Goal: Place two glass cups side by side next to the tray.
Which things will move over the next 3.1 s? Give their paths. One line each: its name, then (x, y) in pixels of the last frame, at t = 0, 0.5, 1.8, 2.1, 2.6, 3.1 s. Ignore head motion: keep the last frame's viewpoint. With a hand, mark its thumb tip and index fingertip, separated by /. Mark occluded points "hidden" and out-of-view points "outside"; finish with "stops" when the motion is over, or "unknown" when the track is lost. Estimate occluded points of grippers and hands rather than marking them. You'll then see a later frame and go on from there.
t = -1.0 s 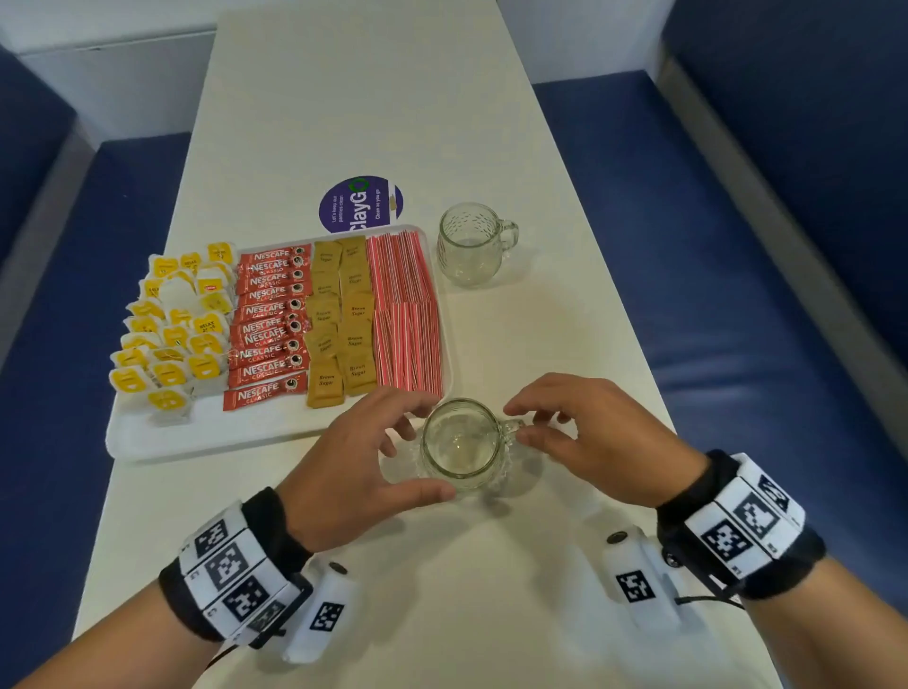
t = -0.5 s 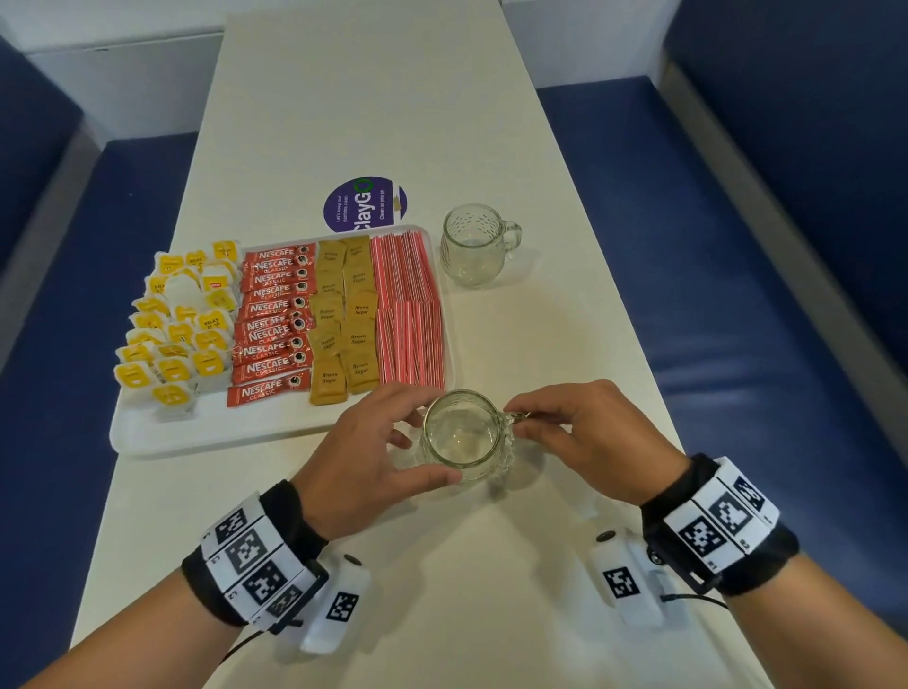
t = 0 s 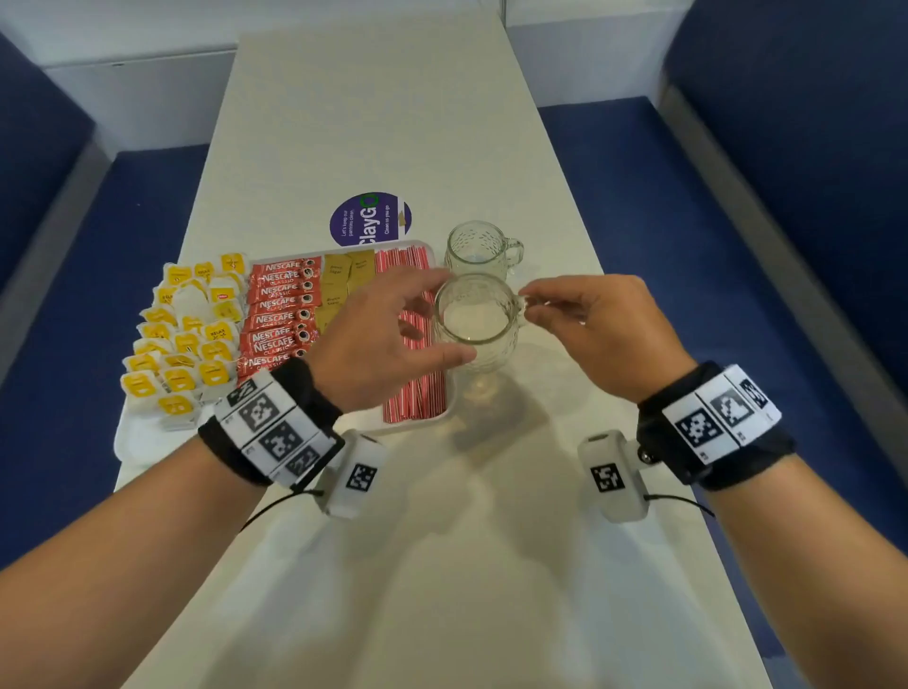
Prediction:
left hand: (469, 351)/(456, 275) (485, 325)/(469, 261) (460, 387)/(456, 360) (465, 422)/(464, 396) (457, 479)/(462, 456) (448, 475)/(453, 453)

